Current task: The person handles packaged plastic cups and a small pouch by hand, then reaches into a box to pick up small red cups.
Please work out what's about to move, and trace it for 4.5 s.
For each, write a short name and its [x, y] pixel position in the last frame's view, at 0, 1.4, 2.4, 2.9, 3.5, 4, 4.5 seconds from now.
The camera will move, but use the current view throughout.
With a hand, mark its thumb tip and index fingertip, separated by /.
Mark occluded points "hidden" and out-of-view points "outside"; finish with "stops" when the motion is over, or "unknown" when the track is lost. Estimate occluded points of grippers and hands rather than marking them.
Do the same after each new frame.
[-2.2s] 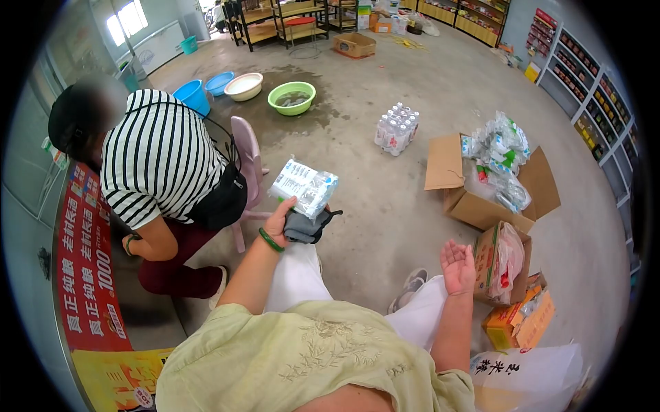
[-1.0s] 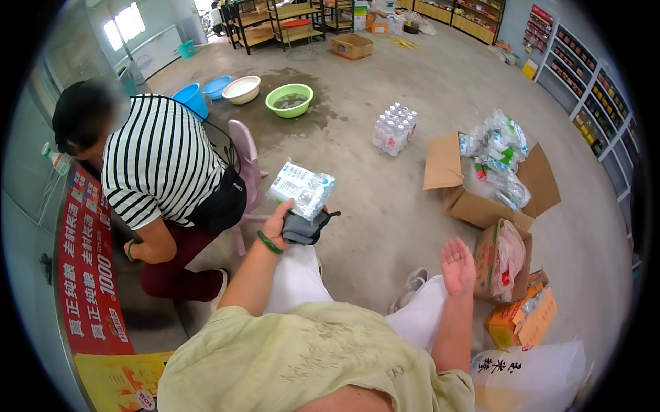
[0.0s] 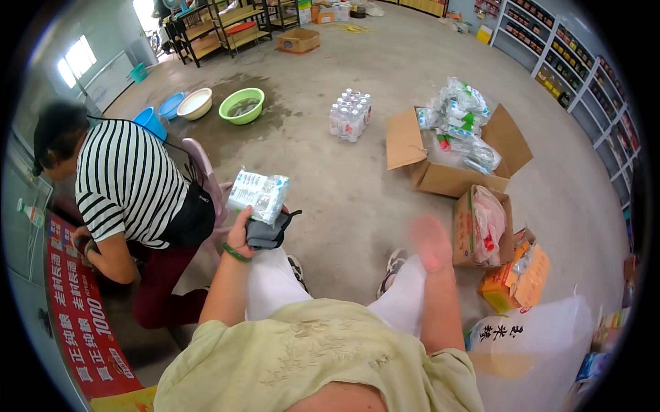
right hand: [438, 221]/[426, 216] [435, 222]/[422, 217] [434, 222]/[423, 217] [433, 219]/[421, 215] [425, 222]/[420, 215] stops

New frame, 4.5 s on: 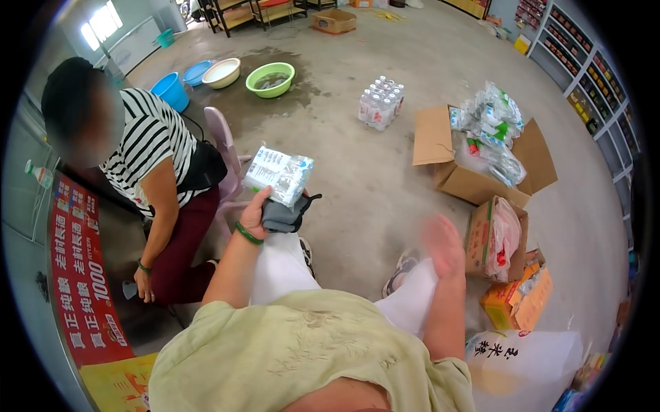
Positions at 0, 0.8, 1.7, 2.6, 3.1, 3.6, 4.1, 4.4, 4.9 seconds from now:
white, blue and green plastic packet: [278, 174] [279, 176] [279, 176] [283, 173] [399, 200] [452, 200] [438, 202] [447, 203] [454, 202]
small gray fabric pouch: [284, 214] [284, 215] [283, 216] [286, 218] [367, 213] [286, 196] [288, 205] stops
left hand: [270, 186]/[289, 180] [270, 188]/[288, 181] [270, 187]/[290, 180] [280, 189]/[292, 185] [371, 239]/[375, 214] [274, 180]/[285, 180] [276, 188]/[290, 188] stops
right hand: [446, 228]/[440, 218] [448, 229]/[441, 221] [449, 226]/[441, 218] [438, 224]/[432, 216] [395, 210]/[398, 199] [471, 214]/[461, 199] [457, 208]/[448, 198] [459, 211]/[454, 202] [461, 213]/[459, 204]

